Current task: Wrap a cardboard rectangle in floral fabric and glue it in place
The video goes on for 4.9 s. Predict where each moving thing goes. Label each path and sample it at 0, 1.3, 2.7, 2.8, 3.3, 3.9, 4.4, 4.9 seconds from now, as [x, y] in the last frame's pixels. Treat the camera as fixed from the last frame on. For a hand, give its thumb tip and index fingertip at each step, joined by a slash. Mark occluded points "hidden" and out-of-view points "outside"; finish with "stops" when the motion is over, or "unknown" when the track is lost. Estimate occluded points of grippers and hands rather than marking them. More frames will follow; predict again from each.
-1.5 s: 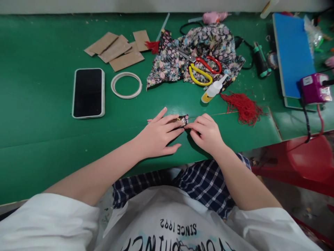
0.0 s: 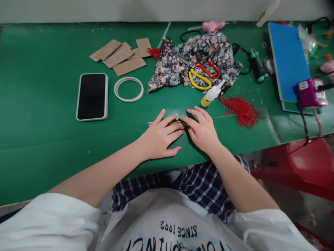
cardboard rectangle wrapped in floral fabric: [176, 125] [178, 125] [167, 128] stops
left hand: [180, 146]/[184, 133] [180, 146]/[185, 132] [154, 135]/[152, 117] [153, 134]/[148, 111] [170, 164]/[170, 141] [164, 149]/[166, 139] [155, 137]/[158, 127] [161, 151]/[166, 144]
right hand: [190, 126]/[182, 118] [185, 127]/[181, 121] [182, 129]/[180, 120] [183, 129]/[180, 120] unknown

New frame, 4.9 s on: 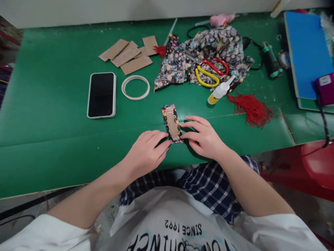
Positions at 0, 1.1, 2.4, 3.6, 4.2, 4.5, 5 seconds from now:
white glue bottle with yellow label: [220, 92] hidden [190, 130] [191, 129] [189, 131] [195, 129] [197, 126]
left hand: [166, 148]/[171, 142] [167, 122]/[168, 115] [168, 130]/[175, 127] stops

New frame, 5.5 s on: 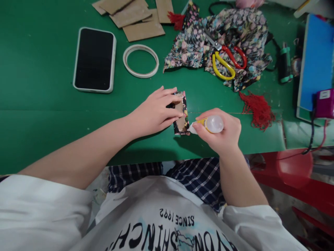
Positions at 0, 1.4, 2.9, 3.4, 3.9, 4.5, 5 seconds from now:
white glue bottle with yellow label: [207, 125] [217, 111] [219, 109] [220, 110] [220, 110] [216, 113] [221, 111]
left hand: [177, 119]/[182, 118] [186, 121]/[188, 118] [193, 118]/[193, 118] [193, 118]/[192, 120] [193, 117]/[194, 117] [187, 111]/[189, 114] [188, 113]/[194, 112]
right hand: [192, 123]/[198, 124] [243, 89]/[219, 106] [246, 90]/[218, 104] [248, 91]/[221, 104] [248, 91]/[221, 105] [240, 93]/[215, 107] [247, 92]/[221, 106]

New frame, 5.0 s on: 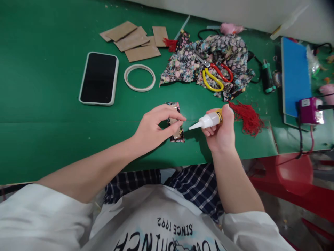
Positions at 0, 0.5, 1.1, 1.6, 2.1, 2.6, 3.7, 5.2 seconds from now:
white glue bottle with yellow label: [210, 120] [214, 120] [212, 121] [210, 122] [209, 122] [209, 122] [209, 122] [237, 121]
left hand: [180, 122]/[186, 121] [179, 121]/[183, 123] [181, 120]/[180, 123] [180, 123]/[179, 115] [171, 110]/[169, 101] [174, 114]/[175, 104] [168, 106]/[164, 102] [152, 97]/[159, 94]
right hand: [229, 103]/[210, 115] [234, 104]/[214, 115] [227, 106]/[211, 115] [222, 108]/[209, 116] [220, 109]/[208, 117] [220, 109]/[208, 116] [218, 110]/[208, 117] [223, 112]/[230, 114]

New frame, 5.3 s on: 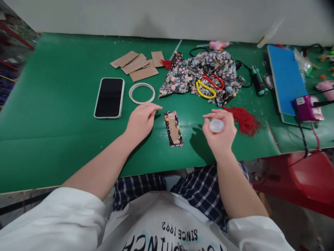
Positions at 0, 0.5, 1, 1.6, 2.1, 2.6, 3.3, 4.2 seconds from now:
white glue bottle with yellow label: [217, 125] [189, 146] [187, 148] [188, 150] [188, 149] [188, 145] [191, 145] [194, 142]
left hand: [154, 112]/[162, 110] [160, 140]/[169, 139] [163, 141]/[171, 139] [165, 142]/[171, 140] [164, 144]/[171, 142] [163, 139]/[171, 135] [164, 135]/[170, 135] [164, 136]/[170, 137]
right hand: [205, 122]/[208, 121] [188, 143]/[180, 139] [185, 143]/[178, 139] [187, 144]/[177, 140] [186, 143]/[178, 139] [185, 141]/[177, 135] [187, 140]/[182, 138] [181, 140]/[180, 140]

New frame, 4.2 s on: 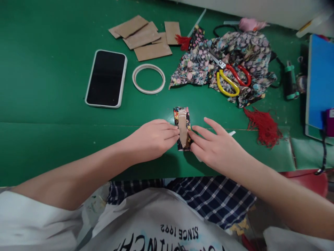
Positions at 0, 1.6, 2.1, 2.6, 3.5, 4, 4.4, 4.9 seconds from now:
white glue bottle with yellow label: [209, 151] hidden hidden [280, 143] [199, 129] [198, 133] [199, 139] [198, 141]
left hand: [174, 140]/[180, 139] [167, 122]/[176, 126] [168, 123]/[176, 127] [166, 122]/[177, 118] [169, 125]/[180, 119] [169, 125]/[180, 119] [169, 126]/[180, 119] [172, 131]/[183, 127]

